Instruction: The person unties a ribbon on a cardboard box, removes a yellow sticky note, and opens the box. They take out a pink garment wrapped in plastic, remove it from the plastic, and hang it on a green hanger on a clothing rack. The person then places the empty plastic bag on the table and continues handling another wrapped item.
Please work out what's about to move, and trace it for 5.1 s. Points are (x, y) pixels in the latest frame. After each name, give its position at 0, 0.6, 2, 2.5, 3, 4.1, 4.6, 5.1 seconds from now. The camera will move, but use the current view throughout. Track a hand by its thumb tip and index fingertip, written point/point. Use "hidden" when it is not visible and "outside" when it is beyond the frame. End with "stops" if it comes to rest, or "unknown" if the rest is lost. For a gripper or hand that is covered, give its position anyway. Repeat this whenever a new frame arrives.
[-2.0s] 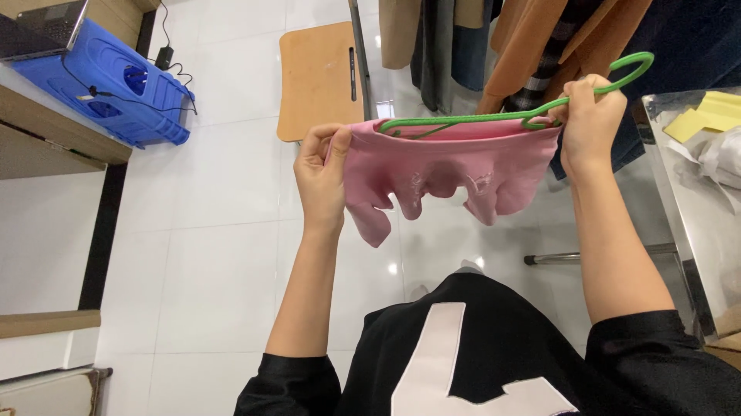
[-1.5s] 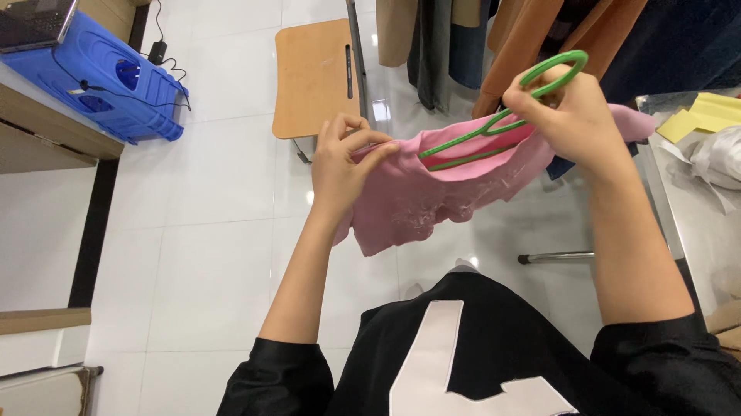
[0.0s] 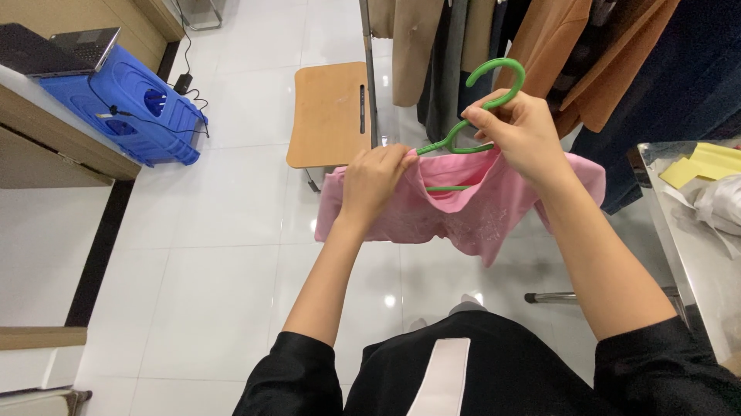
pink T-shirt: (457, 220) (408, 210) (566, 228) (590, 250) (614, 262) (589, 197) (591, 147) (607, 148)
green plastic hanger: (465, 139) (377, 131) (576, 96) (620, 79) (661, 111) (623, 25) outside outside
left hand: (414, 158)/(403, 155) (336, 153)/(325, 166) (508, 96)/(494, 103) (517, 89)/(497, 107) (491, 131)/(492, 126) (591, 24)/(599, 18) outside outside
right hand: (465, 108)/(468, 108) (494, 176)/(495, 155) (657, 227)/(631, 201) outside/(727, 172) outside (692, 180)/(659, 134) (694, 98)/(667, 66) (737, 106)/(692, 75)

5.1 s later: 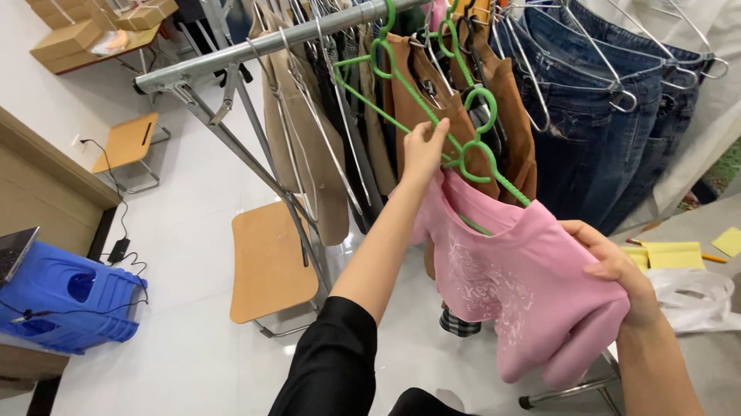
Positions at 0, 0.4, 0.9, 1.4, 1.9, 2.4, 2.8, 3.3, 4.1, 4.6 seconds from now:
pink T-shirt: (515, 283) (504, 300) (407, 164) (417, 159) (432, 180) outside stops
green plastic hanger: (477, 163) (474, 162) (397, 42) (395, 60) (402, 99) hidden hidden hidden hidden hidden
green plastic hanger: (396, 98) (363, 104) (368, 91) (369, 95) (386, 121) hidden hidden hidden hidden hidden
left hand: (445, 117)/(437, 122) (405, 136)/(412, 125) (389, 138)/(395, 129) (396, 154)/(378, 145) (456, 235)/(447, 220) outside/(547, 393) outside outside outside outside
right hand: (593, 269)/(549, 228) (575, 275)/(541, 229) (439, 146)/(428, 110) (417, 165)/(419, 129) (452, 235)/(455, 219) outside/(586, 415) outside outside outside outside

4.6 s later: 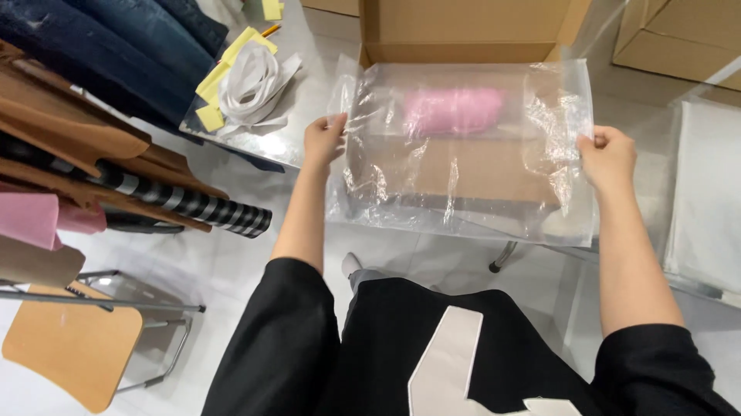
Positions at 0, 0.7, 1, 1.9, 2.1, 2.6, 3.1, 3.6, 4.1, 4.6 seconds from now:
empty clear plastic bag: (463, 150) (457, 182) (447, 160) (428, 172) (421, 172) (413, 149) (444, 166) (443, 176) (445, 179) (448, 139)
left hand: (344, 116)/(342, 128) (345, 94)/(344, 99) (303, 115)/(309, 118) (424, 120)/(424, 126) (405, 117)/(410, 120) (321, 76)/(327, 82) (359, 164)/(336, 138) (352, 187)/(344, 189) (349, 185)/(348, 184) (297, 116)/(293, 142)
right hand: (583, 140)/(579, 136) (573, 118)/(578, 113) (576, 105)/(579, 103) (441, 111)/(439, 107) (433, 114)/(427, 110) (537, 134)/(538, 140) (534, 72)/(536, 76) (597, 184)/(601, 190) (554, 189)/(547, 190) (633, 95)/(605, 102)

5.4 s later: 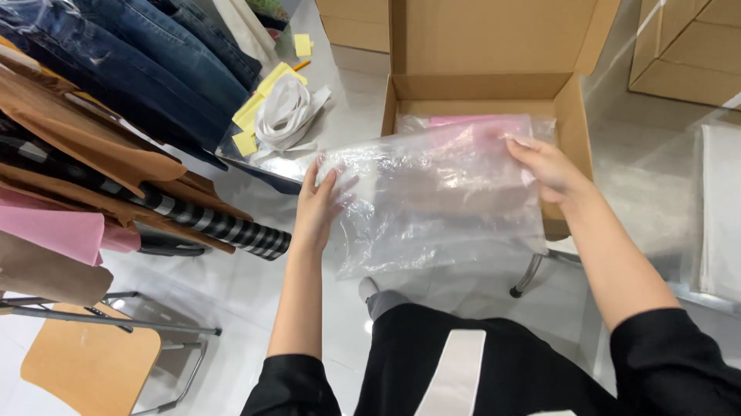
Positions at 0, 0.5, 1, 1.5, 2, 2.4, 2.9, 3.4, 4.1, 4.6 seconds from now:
empty clear plastic bag: (438, 196) (429, 191) (420, 194) (424, 187) (436, 201) (463, 194) (458, 190) (414, 230) (404, 232) (399, 227)
left hand: (335, 167)/(318, 157) (343, 186)/(346, 188) (336, 204)/(340, 206) (337, 216)/(339, 213) (345, 220)/(321, 217) (416, 162)/(405, 136) (424, 172)/(422, 174) (354, 226)/(343, 208) (341, 227)/(355, 227) (312, 212)/(319, 214)
right hand: (518, 142)/(508, 136) (495, 138)/(490, 142) (495, 165)/(492, 173) (503, 162)/(504, 164) (515, 175)/(521, 152) (518, 176)/(529, 140) (517, 131)/(521, 108) (455, 163)/(461, 136) (397, 134)/(410, 135) (384, 131)/(399, 148)

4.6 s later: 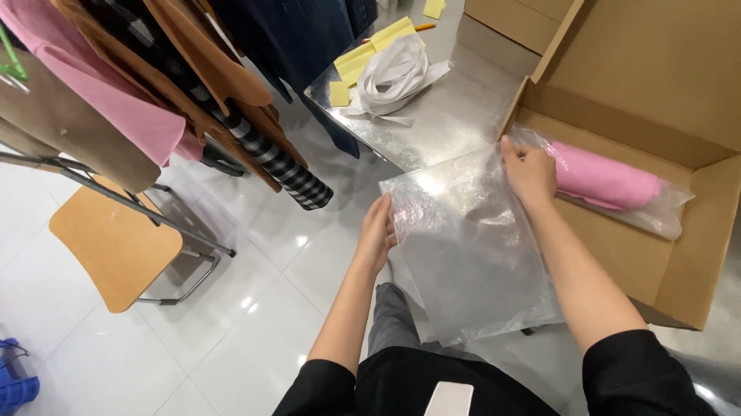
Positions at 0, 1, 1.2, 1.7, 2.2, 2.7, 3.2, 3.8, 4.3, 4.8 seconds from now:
empty clear plastic bag: (472, 245) (483, 211) (484, 216) (487, 211) (478, 190) (488, 189) (490, 192) (484, 221) (621, 246) outside
left hand: (390, 197)/(391, 198) (406, 136)/(418, 145) (413, 132)/(414, 147) (420, 198)/(425, 208) (416, 180)/(418, 182) (423, 221)/(428, 228) (378, 252)/(425, 232) (453, 245)/(444, 208) (554, 218)/(557, 185) outside
right hand: (499, 139)/(503, 162) (521, 98)/(527, 130) (525, 102)/(527, 128) (542, 174)/(536, 192) (532, 171)/(539, 186) (546, 206)/(556, 184) (558, 213)/(571, 190) (616, 209)/(566, 197) outside outside

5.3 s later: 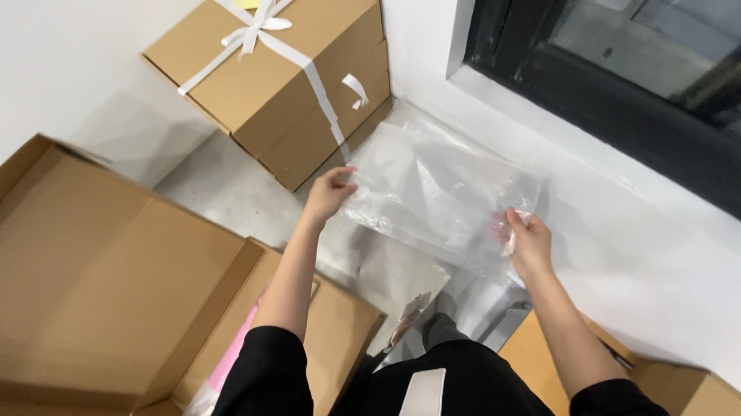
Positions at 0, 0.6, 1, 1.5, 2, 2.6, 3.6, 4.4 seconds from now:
empty clear plastic bag: (440, 196) (435, 172) (429, 174) (428, 176) (428, 178) (431, 171) (430, 167) (431, 175)
left hand: (359, 187)/(354, 169) (375, 180)/(354, 185) (371, 179)/(363, 183) (360, 163)/(358, 169) (357, 168)/(362, 172) (372, 172)/(377, 171) (379, 171)/(365, 172) (419, 142)/(425, 123)
right hand: (506, 206)/(506, 211) (481, 189)/(471, 200) (470, 202)/(474, 222) (477, 212)/(479, 229) (489, 203)/(490, 213) (491, 186)/(491, 188) (412, 155)/(406, 135) (416, 162)/(418, 135)

